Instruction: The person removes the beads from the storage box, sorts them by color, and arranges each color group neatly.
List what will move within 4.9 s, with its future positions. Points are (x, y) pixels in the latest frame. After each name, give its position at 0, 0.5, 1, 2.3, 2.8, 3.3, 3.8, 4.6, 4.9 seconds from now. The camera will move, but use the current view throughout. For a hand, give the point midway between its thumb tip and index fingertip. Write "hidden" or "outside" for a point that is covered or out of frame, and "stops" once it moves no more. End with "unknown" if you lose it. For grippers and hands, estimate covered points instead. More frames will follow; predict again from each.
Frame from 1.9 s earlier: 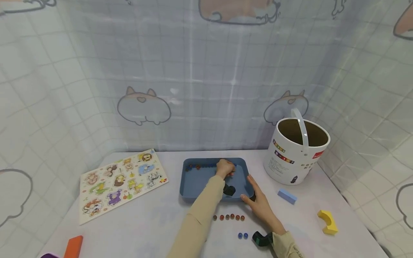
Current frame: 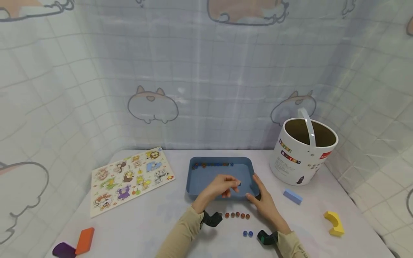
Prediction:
blue glass bead: (239, 184) (241, 231) stops
blue glass bead: hidden hidden hidden hidden (230, 171) (230, 169) (230, 186) (233, 232) (233, 232)
left hand: (235, 185) (237, 231) (238, 231) (227, 165) (228, 169) (227, 165) (228, 182) (229, 237) (230, 238)

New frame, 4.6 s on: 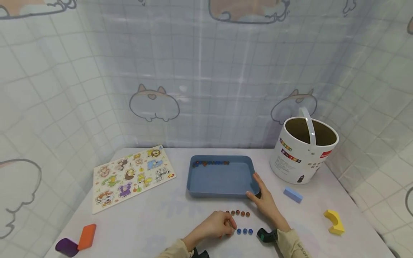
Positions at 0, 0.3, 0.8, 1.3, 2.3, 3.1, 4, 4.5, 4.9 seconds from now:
reddish-brown glass bead: hidden hidden hidden hidden hidden (220, 162) (216, 210) stops
left hand: (229, 234) (230, 235) (224, 181) (227, 158) (222, 164) (215, 158) (212, 209) (212, 214) (213, 199)

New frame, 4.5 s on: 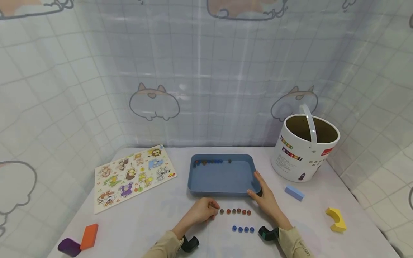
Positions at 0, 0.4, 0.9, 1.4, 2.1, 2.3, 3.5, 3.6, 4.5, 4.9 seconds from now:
reddish-brown glass bead: (229, 161) (229, 161) (229, 161) (229, 161) (228, 166) (228, 167) (211, 181) (208, 188) (210, 209) (210, 209)
left hand: (213, 213) (214, 199) (224, 163) (226, 157) (224, 166) (223, 166) (207, 182) (204, 189) (207, 210) (208, 208)

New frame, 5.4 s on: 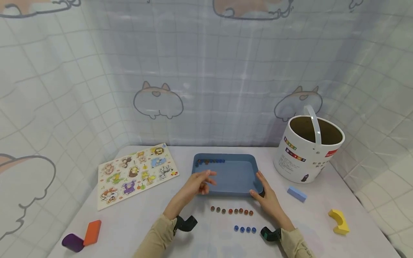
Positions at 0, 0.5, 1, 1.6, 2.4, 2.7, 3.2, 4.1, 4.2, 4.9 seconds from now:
blue glass bead: hidden hidden hidden hidden (253, 169) (252, 172) (243, 166) (228, 225) stops
left hand: (209, 174) (219, 156) (219, 159) (228, 163) (247, 168) (249, 171) (240, 165) (224, 226) (225, 229) (227, 168)

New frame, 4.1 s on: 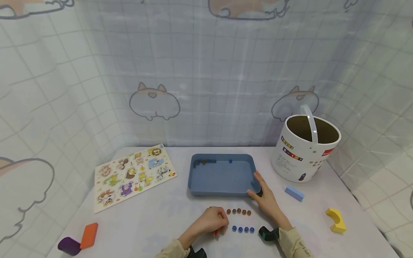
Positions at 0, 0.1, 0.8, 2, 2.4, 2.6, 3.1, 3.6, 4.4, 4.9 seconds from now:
blue glass bead: (230, 161) (230, 161) (230, 161) (229, 166) (228, 166) (227, 165) (226, 182) (224, 217) (222, 226) (222, 225)
left hand: (222, 227) (223, 229) (224, 168) (224, 164) (224, 164) (224, 162) (223, 183) (220, 220) (220, 222) (209, 164)

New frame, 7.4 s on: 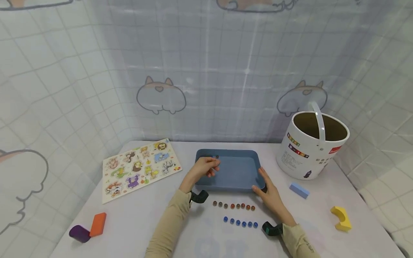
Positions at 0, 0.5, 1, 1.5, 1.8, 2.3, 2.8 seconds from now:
blue glass bead: (217, 168) (221, 215) (220, 220) (223, 236) (223, 236) (220, 237) (217, 220)
left hand: (214, 165) (217, 216) (218, 220) unknown

